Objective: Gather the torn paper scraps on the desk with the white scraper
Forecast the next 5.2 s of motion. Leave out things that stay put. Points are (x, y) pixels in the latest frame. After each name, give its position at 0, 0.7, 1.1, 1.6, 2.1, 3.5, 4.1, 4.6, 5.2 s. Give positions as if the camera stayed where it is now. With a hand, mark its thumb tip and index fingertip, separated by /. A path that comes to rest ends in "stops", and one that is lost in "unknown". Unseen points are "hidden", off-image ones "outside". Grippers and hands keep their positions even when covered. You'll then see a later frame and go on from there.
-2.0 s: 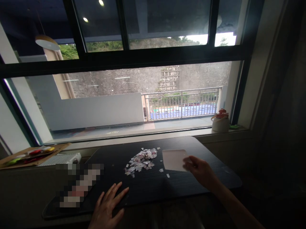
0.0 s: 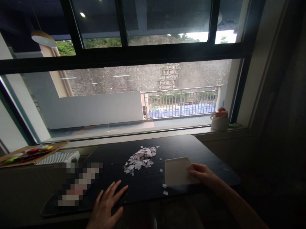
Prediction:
white plastic scraper: (179, 172) (183, 160) (183, 160) (182, 160) (183, 161) (182, 162) (174, 162) (176, 166) (173, 169)
left hand: (118, 205)/(125, 187) (163, 186)/(165, 184) (163, 181)/(165, 183) (163, 181)/(166, 183) (165, 174)/(165, 176) (146, 167)/(150, 167) (143, 166)/(145, 168) (143, 166)/(146, 167) (142, 169)/(144, 173)
right hand: (189, 171)/(185, 169) (192, 163)/(189, 163) (192, 164)/(190, 165) (192, 164)/(190, 164) (192, 164)/(190, 164) (192, 165)/(189, 166) (184, 164)/(182, 163) (186, 168)/(184, 168) (183, 171)/(181, 171)

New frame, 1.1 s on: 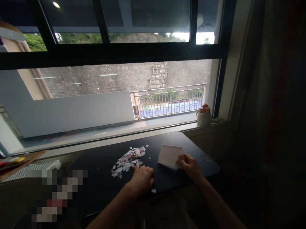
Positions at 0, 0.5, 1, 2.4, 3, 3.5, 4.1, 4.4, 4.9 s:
white plastic scraper: (171, 157) (171, 157) (171, 157) (170, 159) (162, 159) (164, 164) (162, 167) stops
left hand: (152, 179)/(154, 181) (152, 179)/(155, 182) (153, 172)/(154, 174) (135, 168)/(139, 168) (132, 167)/(134, 169) (132, 168)/(135, 168) (130, 170)/(133, 174) (128, 171)/(131, 171) (116, 177)/(118, 174)
right hand: (179, 159)/(178, 160) (179, 160)/(177, 160) (179, 159)/(177, 160) (179, 160)/(177, 161) (172, 160)/(170, 159) (173, 164)/(172, 164) (171, 167)/(169, 167) stops

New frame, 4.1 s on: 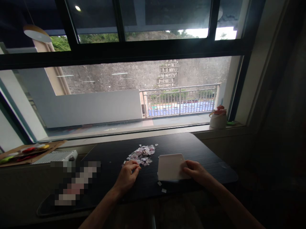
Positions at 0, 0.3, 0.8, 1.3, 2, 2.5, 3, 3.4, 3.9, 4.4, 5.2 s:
white plastic scraper: (172, 167) (172, 168) (170, 168) (179, 174) (154, 170) (160, 170) (155, 187) (150, 174) (165, 178) (151, 175) (151, 179)
left hand: (140, 167)/(142, 171) (138, 167)/(141, 168) (127, 172)/(128, 169) (117, 176)/(117, 170) stops
right hand: (182, 168)/(179, 168) (182, 169)/(179, 168) (181, 169)/(178, 168) (190, 175)/(188, 173) (163, 174)/(162, 174) (168, 173)/(168, 174) (162, 190)/(162, 191) (157, 175)/(159, 176) (173, 180)/(173, 182) (159, 177)/(160, 178) (160, 179)/(159, 178)

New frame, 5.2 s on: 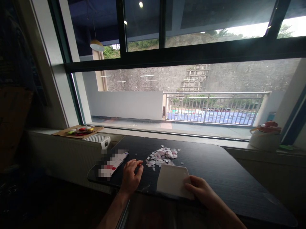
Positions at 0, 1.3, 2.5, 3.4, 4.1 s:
white plastic scraper: (174, 182) (172, 184) (172, 184) (173, 194) (179, 160)
right hand: (184, 185)/(181, 184) (183, 187)/(181, 186) (181, 187)/(179, 185) (184, 201)/(182, 203) (189, 169)/(185, 167)

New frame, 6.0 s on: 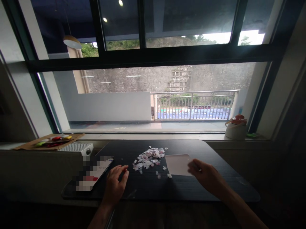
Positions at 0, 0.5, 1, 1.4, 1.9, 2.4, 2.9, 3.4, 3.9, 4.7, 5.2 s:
white plastic scraper: (179, 165) (178, 163) (173, 163) (171, 174) (169, 179) (164, 187) (187, 168) (187, 175) (177, 166) (182, 161) (182, 161)
left hand: (128, 172)/(128, 168) (127, 172)/(128, 168) (127, 172)/(128, 168) (127, 172)/(128, 168) (127, 172)/(129, 168) (127, 171)/(128, 168) (127, 172)/(128, 168) (127, 172)/(128, 168) (127, 172)/(128, 168) (162, 173)/(162, 175) (161, 166)/(163, 167)
right hand: (189, 168)/(190, 171) (188, 168)/(188, 171) (183, 169)/(183, 172) (181, 178)/(180, 179) (179, 182)/(177, 182) (173, 189)/(171, 188) (195, 175)/(195, 176) (199, 180)/(197, 181) (187, 169)/(186, 170) (190, 166)/(189, 167) (191, 166)/(188, 167)

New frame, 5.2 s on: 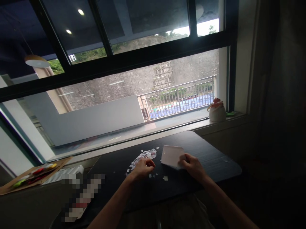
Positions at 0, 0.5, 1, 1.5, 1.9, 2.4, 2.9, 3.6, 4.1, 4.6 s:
white plastic scraper: (173, 157) (173, 157) (174, 158) (172, 160) (174, 159) (174, 159) (174, 158) (166, 165) (171, 173) (180, 168)
left hand: (154, 168)/(156, 169) (151, 168)/(154, 167) (151, 171)/(154, 168) (149, 173)/(152, 173) (150, 171)/(151, 175) (148, 178)/(153, 176) (146, 183)/(152, 178) (124, 188)/(128, 183) (121, 188)/(125, 183) (122, 189)/(125, 184)
right hand: (181, 159)/(180, 161) (180, 159)/(179, 161) (181, 161)/(180, 161) (182, 161)/(181, 161) (181, 161)/(180, 160) (181, 160)/(180, 160) (181, 160)/(179, 160) (175, 168)/(175, 168) (182, 175)/(181, 176) (187, 166)/(185, 165)

